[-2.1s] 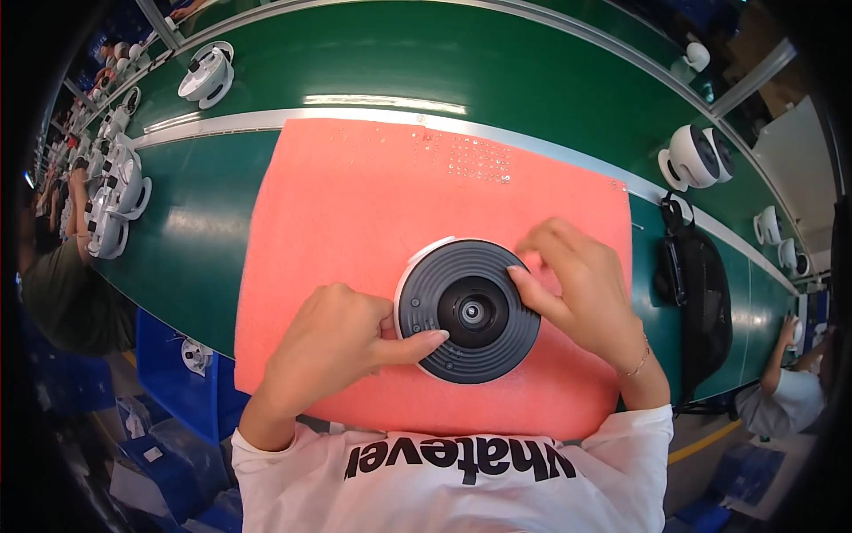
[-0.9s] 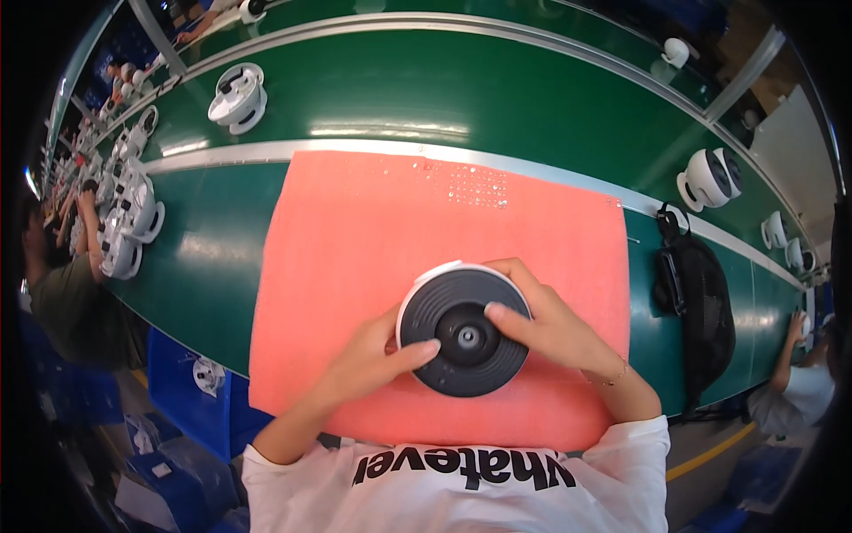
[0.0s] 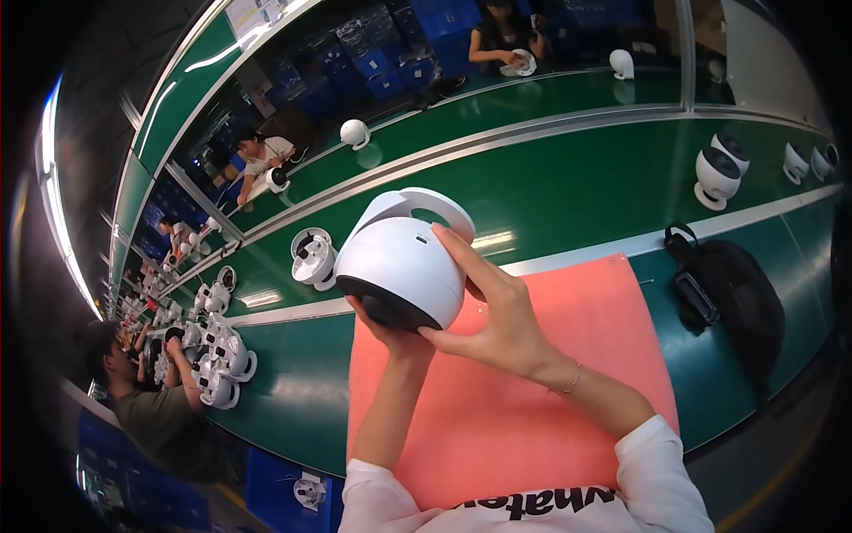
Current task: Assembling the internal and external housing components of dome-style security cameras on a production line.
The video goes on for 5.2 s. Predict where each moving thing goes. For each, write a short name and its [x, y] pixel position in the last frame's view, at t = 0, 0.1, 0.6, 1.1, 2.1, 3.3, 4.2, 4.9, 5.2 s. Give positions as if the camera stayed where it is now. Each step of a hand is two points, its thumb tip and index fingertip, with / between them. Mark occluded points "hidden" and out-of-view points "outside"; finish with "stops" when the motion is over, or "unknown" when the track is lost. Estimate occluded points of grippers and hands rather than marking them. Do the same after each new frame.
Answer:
white dome camera with black face: [403, 266] [418, 255] [515, 210] [586, 206] [717, 166] stops
white dome camera with black face: [314, 257] [314, 257] [314, 257] [314, 257] [314, 257] [426, 245] [440, 359] [462, 362] [474, 366]
left hand: [336, 298]/[367, 246] [352, 283]/[382, 231] [507, 260]/[503, 244] [547, 432]/[551, 382] [466, 306]/[454, 294] [372, 222]/[395, 225] [471, 323]/[467, 313] [470, 425]/[434, 415] [470, 419]/[426, 419]
right hand: [430, 331]/[441, 229] [448, 319]/[462, 215] [544, 208]/[540, 206] [601, 199]/[597, 207] [499, 307]/[501, 266] [531, 280]/[530, 250] [551, 394]/[542, 367] [491, 349]/[504, 338] [496, 339]/[516, 333]

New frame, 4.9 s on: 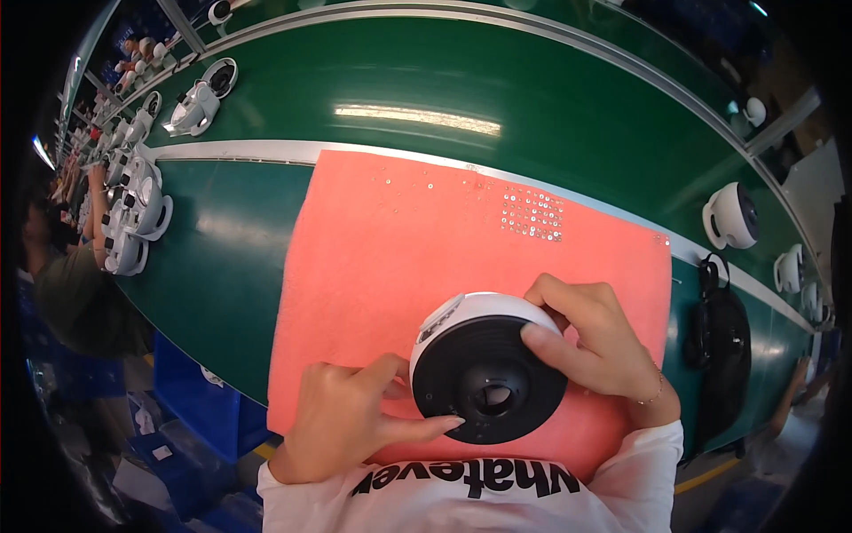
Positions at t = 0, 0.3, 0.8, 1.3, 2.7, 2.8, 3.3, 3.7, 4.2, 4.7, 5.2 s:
white dome camera with black face: [487, 366] [507, 374] [510, 372] [509, 388] [614, 87] [621, 99] [708, 148] stops
white dome camera with black face: [198, 103] [198, 103] [198, 103] [198, 103] [198, 103] [198, 103] [198, 103] [198, 103] [198, 103] [198, 103] [311, 58]
left hand: [449, 416]/[402, 386] [451, 410]/[391, 390] [448, 414]/[391, 391] [460, 431]/[453, 359] [518, 70]/[517, 86] [532, 95]/[509, 95] [554, 148]/[552, 152] [557, 151]/[552, 154] [560, 152]/[553, 154] [548, 121]/[539, 116] [275, 76]/[282, 89]
right hand: [520, 342]/[534, 324] [522, 320]/[540, 312] [522, 421]/[482, 394] [509, 378]/[508, 311] [568, 106]/[594, 94] [595, 107]/[590, 110] [558, 145]/[559, 138] [559, 151]/[558, 139] [560, 152]/[562, 141] [564, 150]/[571, 137] [534, 165]/[553, 135]

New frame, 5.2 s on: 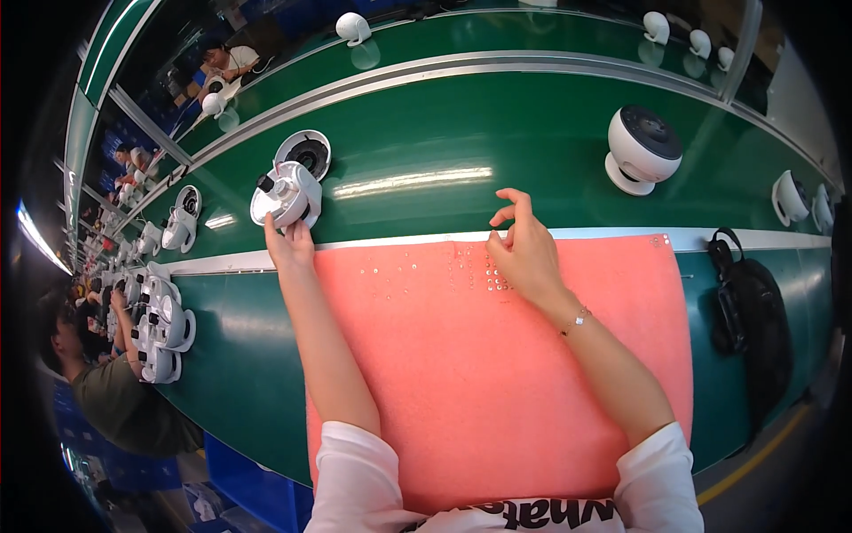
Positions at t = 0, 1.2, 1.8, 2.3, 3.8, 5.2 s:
white dome camera with black face: [289, 189] [474, 270] [513, 432] [525, 414] [528, 404] [554, 120]
left hand: [265, 212]/[277, 217] [403, 171]/[423, 171] [511, 350]/[517, 321] [449, 454]/[457, 417] [499, 440]/[439, 423] [364, 168]/[408, 125]
right hand: [491, 237]/[500, 202] [641, 347]/[644, 347] [596, 469]/[584, 434] [569, 414]/[563, 365] [548, 461]/[498, 440] [489, 233]/[549, 91]

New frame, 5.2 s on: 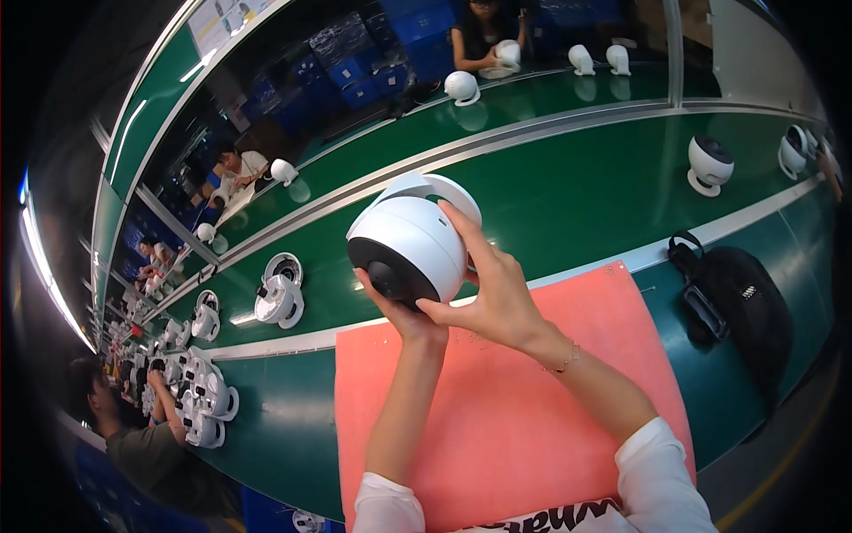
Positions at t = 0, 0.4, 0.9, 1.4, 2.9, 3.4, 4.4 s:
white dome camera with black face: [410, 247] [470, 221] [573, 205] stops
white dome camera with black face: [280, 292] [280, 292] [280, 292] [280, 292] [280, 292] [347, 268] [451, 383]
left hand: [352, 277]/[381, 239] [430, 229]/[448, 232] [486, 273]/[495, 274] [494, 280]/[500, 278] [375, 259]/[379, 259] [339, 283]/[327, 281] [444, 351]/[445, 357]
right hand: [427, 306]/[448, 204] [477, 236]/[500, 212] [503, 251]/[494, 264] [492, 276]/[490, 274] [474, 298]/[478, 303] [468, 318]/[465, 312] [473, 357]/[466, 310]

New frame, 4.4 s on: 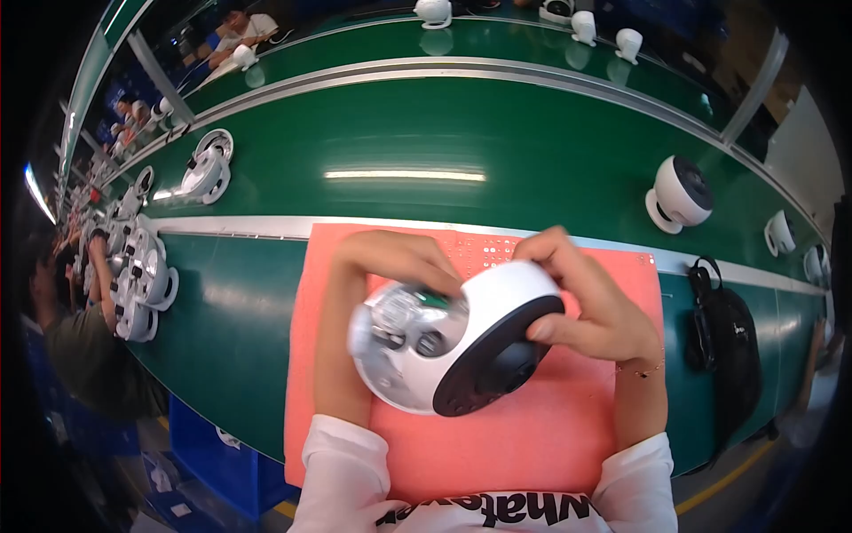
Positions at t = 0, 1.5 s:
white dome camera with black face: [446, 340] [410, 352]
left hand: [449, 299]/[445, 303] [386, 385]/[335, 386]
right hand: [519, 339]/[517, 266] [415, 392]/[402, 331]

